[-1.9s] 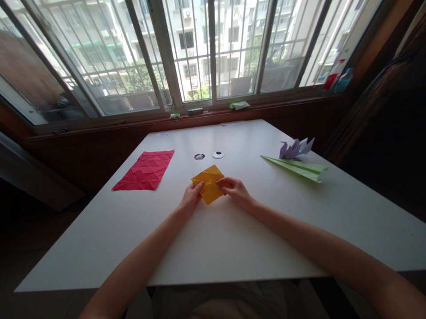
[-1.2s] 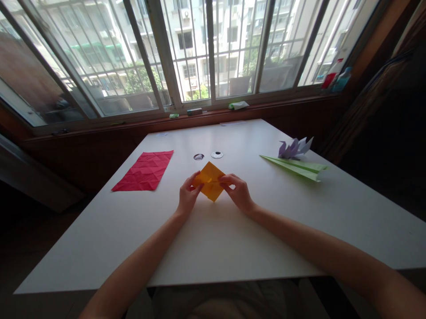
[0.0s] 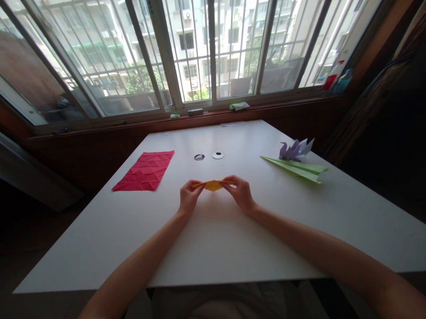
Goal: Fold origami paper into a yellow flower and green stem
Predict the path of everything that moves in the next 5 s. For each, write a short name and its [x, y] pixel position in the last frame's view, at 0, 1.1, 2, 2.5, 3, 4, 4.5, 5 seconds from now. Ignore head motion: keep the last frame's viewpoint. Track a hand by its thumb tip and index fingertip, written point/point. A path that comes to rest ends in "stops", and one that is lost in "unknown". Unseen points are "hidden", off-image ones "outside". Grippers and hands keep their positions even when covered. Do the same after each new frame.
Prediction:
yellow origami paper: [213, 185] [210, 189] [209, 193] [206, 189] stops
left hand: [205, 184]/[202, 184] [196, 179]/[204, 181] [212, 190]/[212, 187] [206, 185]/[206, 183] [204, 183]/[204, 181] [200, 180]/[201, 180] [185, 178]/[197, 176] [186, 179]/[197, 175]

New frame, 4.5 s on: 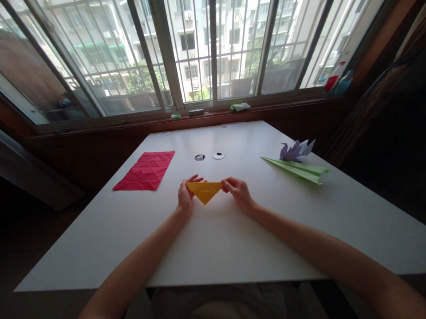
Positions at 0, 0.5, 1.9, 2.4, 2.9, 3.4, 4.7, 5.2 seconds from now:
yellow origami paper: [205, 191] [206, 190] [206, 190] [208, 189] [209, 190] [211, 191] [212, 196] [213, 195]
left hand: [186, 178]/[198, 176] [187, 179]/[198, 175] [205, 185]/[207, 183] [210, 188]/[211, 181] [212, 189]/[213, 182] [214, 192]/[217, 186] [214, 193]/[215, 187] [214, 192]/[210, 186]
right hand: [223, 181]/[221, 186] [224, 180]/[222, 185] [215, 196]/[212, 186] [217, 190]/[213, 187] [217, 189]/[214, 187] [219, 187]/[215, 187] [220, 191]/[218, 190] [220, 194]/[217, 195]

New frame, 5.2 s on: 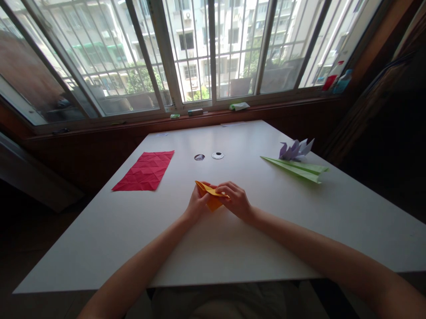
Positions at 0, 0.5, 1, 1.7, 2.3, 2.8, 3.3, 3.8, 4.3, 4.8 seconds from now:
right hand: [220, 194]/[217, 195] [220, 192]/[220, 191] [217, 198]/[218, 198] [220, 195]/[220, 201] [216, 196]/[215, 198] [216, 197]/[215, 196] [220, 191]/[220, 189] [219, 190]/[215, 190] [218, 188]/[217, 186] [218, 189]/[219, 188]

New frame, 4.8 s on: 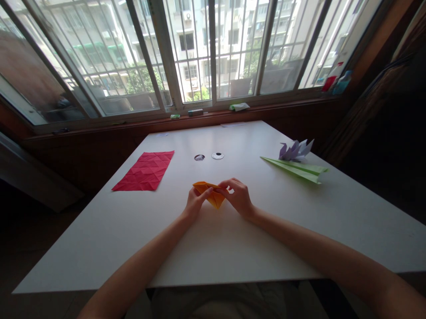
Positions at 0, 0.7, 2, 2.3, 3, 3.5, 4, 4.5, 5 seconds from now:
yellow origami paper: [212, 194] [217, 193] [211, 186] [208, 184] [210, 184] [214, 184] [218, 184] [215, 181] [216, 181]
left hand: [213, 188]/[211, 187] [214, 191]/[214, 187] [203, 185]/[200, 184] [199, 183]/[196, 183] [207, 186]/[202, 185] [211, 191]/[208, 187] [216, 198]/[217, 191] [212, 194]/[212, 188] [213, 193]/[213, 189]
right hand: [218, 188]/[219, 188] [222, 186]/[223, 189] [230, 185]/[218, 182] [222, 187]/[215, 183] [215, 193]/[211, 190] [216, 191]/[214, 190] stops

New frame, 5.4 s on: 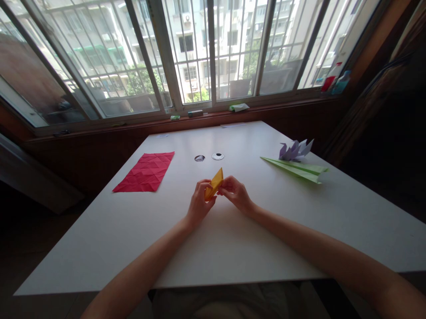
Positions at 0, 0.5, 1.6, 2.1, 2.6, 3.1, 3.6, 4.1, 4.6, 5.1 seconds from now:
yellow origami paper: [215, 183] [214, 186] [216, 192] [214, 184] [213, 189] [210, 191] [211, 193] [214, 190] [213, 188] [208, 191]
left hand: [214, 196]/[213, 189] [214, 191]/[212, 187] [214, 191]/[214, 190] [214, 189]/[214, 187] [215, 192]/[216, 192] [214, 192]/[216, 190] [217, 194]/[220, 193] [212, 188]/[215, 187] [216, 193]/[214, 187] [216, 193]/[216, 190]
right hand: [219, 190]/[224, 187] [224, 182]/[221, 175] [219, 187]/[217, 188] [224, 181]/[223, 181] [221, 186]/[220, 186] [222, 189]/[221, 191] [221, 190]/[218, 192] [218, 194]/[213, 194] [221, 189]/[218, 185] [221, 194]/[217, 190]

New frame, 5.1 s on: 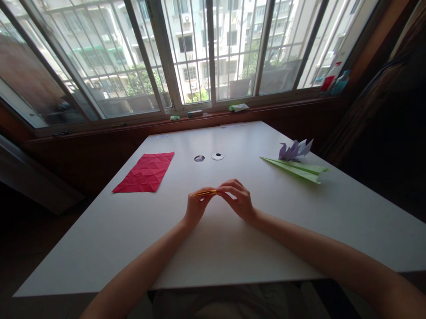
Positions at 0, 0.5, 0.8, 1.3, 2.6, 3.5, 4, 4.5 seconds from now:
left hand: [215, 193]/[216, 190] [216, 195]/[217, 191] [216, 196]/[217, 192] [217, 196]/[218, 192] [217, 197]/[219, 192] [216, 195]/[214, 191] [214, 193]/[213, 191] [208, 186]/[208, 186]

